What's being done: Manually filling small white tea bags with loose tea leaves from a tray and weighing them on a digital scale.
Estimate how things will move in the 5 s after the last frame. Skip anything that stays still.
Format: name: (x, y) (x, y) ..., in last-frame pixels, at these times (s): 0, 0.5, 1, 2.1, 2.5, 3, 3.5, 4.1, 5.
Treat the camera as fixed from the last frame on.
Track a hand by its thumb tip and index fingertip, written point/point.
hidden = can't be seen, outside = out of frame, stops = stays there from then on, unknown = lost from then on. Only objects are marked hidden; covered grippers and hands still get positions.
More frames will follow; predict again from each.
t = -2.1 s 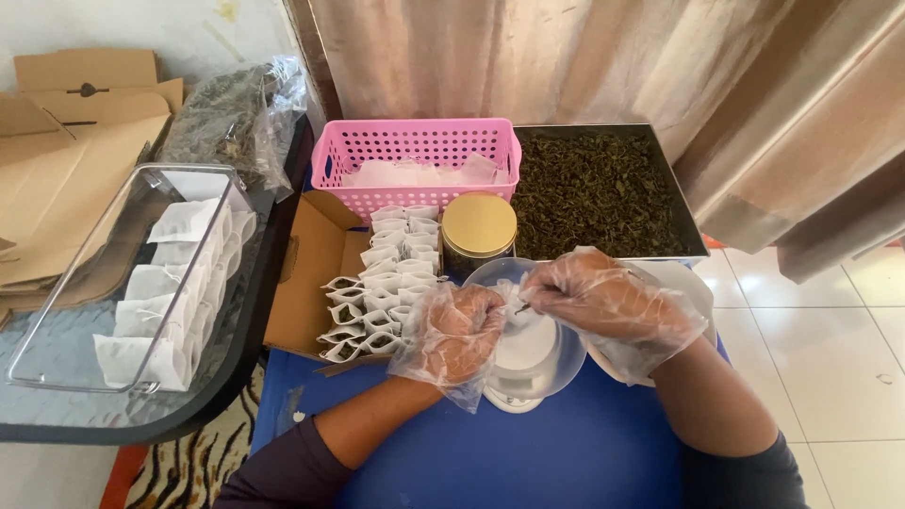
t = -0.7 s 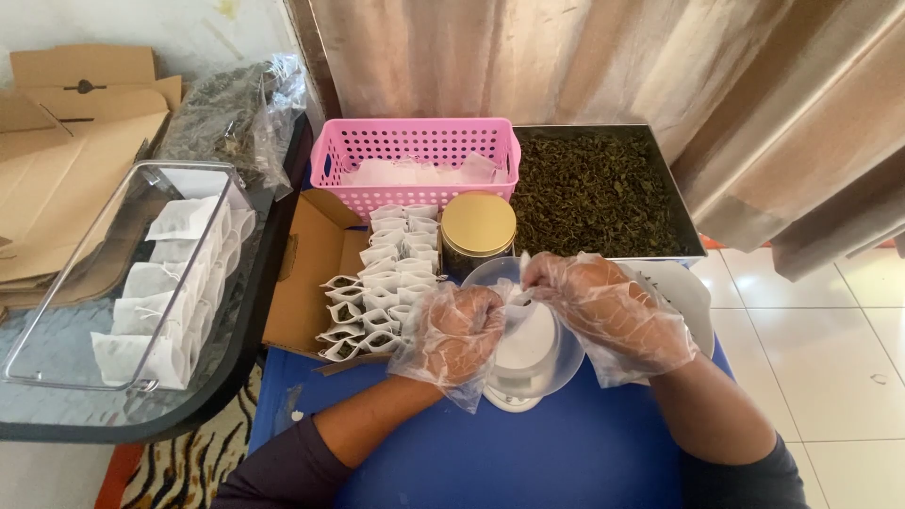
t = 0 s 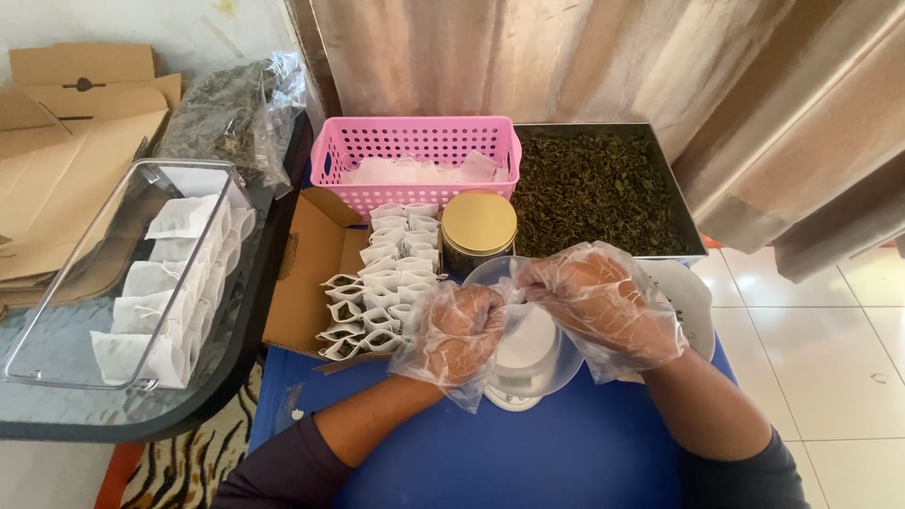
right hand: (512, 298)/(533, 286) (529, 292)/(544, 289) (545, 311)/(555, 307) (604, 237)/(606, 235) (527, 196)/(531, 195) (570, 190)/(579, 209) (559, 268)/(581, 281) (592, 259)/(606, 243) (530, 304)/(522, 306)

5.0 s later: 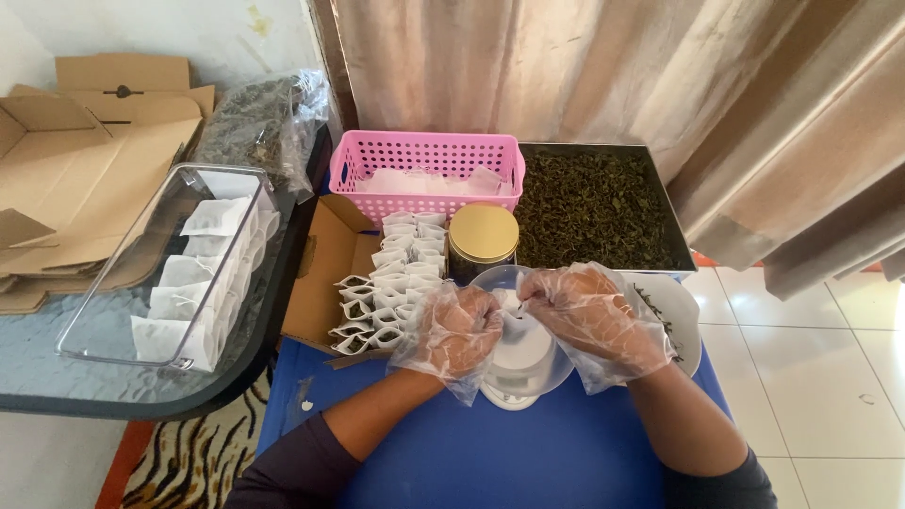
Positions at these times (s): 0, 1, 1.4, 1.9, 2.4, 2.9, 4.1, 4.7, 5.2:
right hand: (527, 304)/(521, 306) (539, 271)/(548, 283) (588, 208)/(591, 204) (557, 205)/(552, 212) (584, 225)/(580, 228) (554, 296)/(549, 304) (541, 281)/(538, 286) (547, 275)/(544, 280) (609, 194)/(612, 193)

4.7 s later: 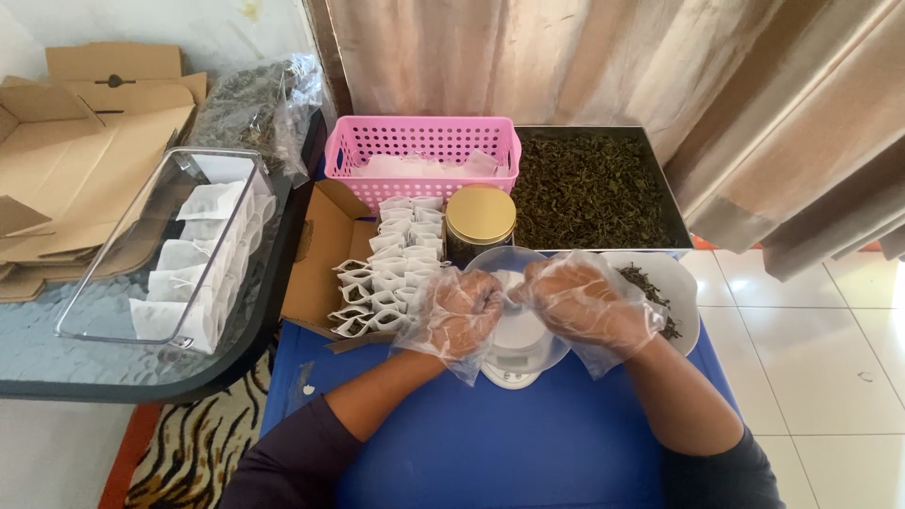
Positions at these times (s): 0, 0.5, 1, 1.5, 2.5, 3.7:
right hand: (546, 250)/(544, 255) (608, 171)/(611, 171) (557, 186)/(569, 187) (590, 168)/(591, 170) (541, 261)/(532, 269) (547, 260)/(529, 262)

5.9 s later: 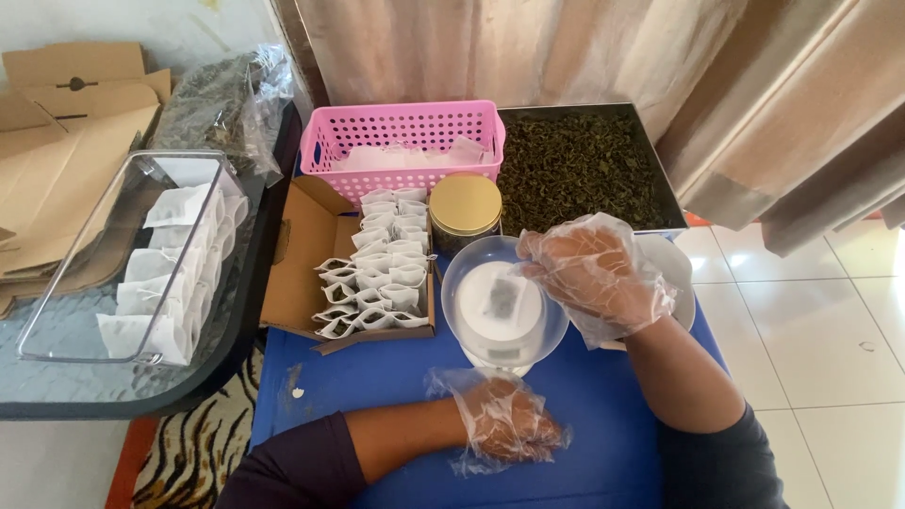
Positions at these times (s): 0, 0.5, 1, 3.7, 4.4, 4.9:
left hand: (534, 397)/(544, 407) (539, 444)/(554, 435) (542, 450)/(556, 440) (538, 441)/(549, 435) (535, 439)/(550, 432) (540, 451)/(560, 437)
right hand: (526, 269)/(530, 253) (539, 251)/(550, 247) (549, 251)/(537, 253) (530, 232)/(541, 224) (510, 258)/(510, 241) (500, 264)/(493, 257)

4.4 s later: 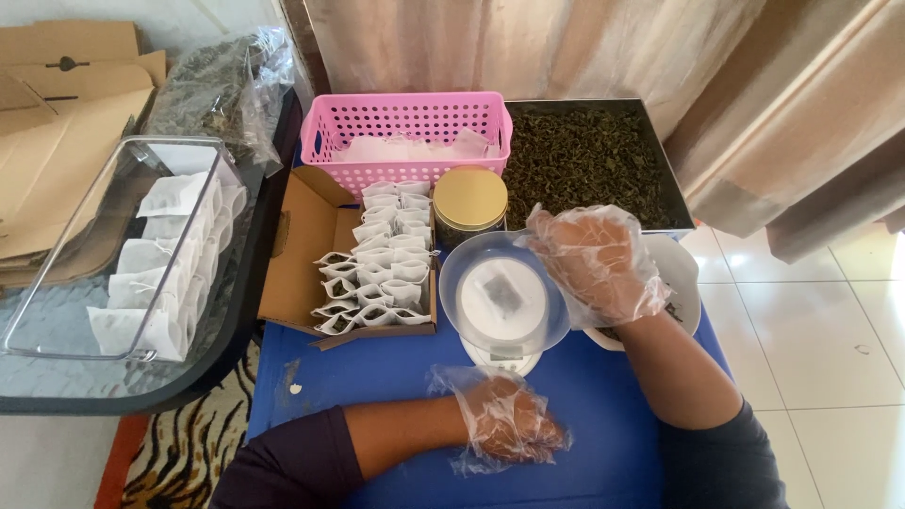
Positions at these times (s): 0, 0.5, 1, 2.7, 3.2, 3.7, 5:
small white tea bag: (502, 291) (499, 292) (505, 297) (330, 255) stops
left hand: (533, 435)/(548, 428) (538, 447)/(558, 434) (537, 441)/(555, 433) (545, 425)/(541, 436) (546, 409)/(551, 421) (546, 447)/(546, 443) (542, 404)/(533, 408)
right hand: (517, 254)/(516, 236) (505, 260)/(497, 253) (496, 272)/(500, 269) (322, 245)/(337, 237) (324, 257)/(350, 245) (466, 150)/(504, 151) (463, 133)/(474, 150)

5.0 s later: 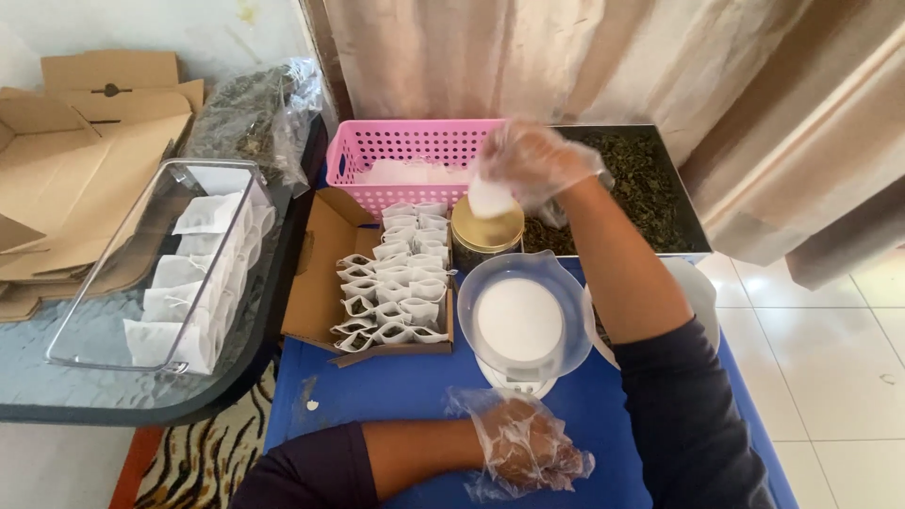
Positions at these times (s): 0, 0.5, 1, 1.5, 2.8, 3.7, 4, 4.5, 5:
small white tea bag: (489, 195) (511, 223) (524, 266) (522, 268) (496, 261) (513, 271) (517, 255) (505, 261) (498, 265)
left hand: (558, 425)/(549, 428) (450, 402)/(496, 426) (520, 296)/(527, 260) (504, 264)/(511, 256) (489, 253)/(492, 255) (506, 273)/(513, 251) (502, 247)/(504, 251) (489, 250)/(488, 257) (496, 252)/(497, 258)
right hand: (485, 156)/(494, 172) (523, 191)/(519, 206) (544, 258)/(536, 249) (530, 258)/(532, 257) (547, 237)/(565, 240) (537, 276)/(516, 279) (548, 245)/(535, 254) (508, 257)/(516, 257) (517, 255)/(526, 273)

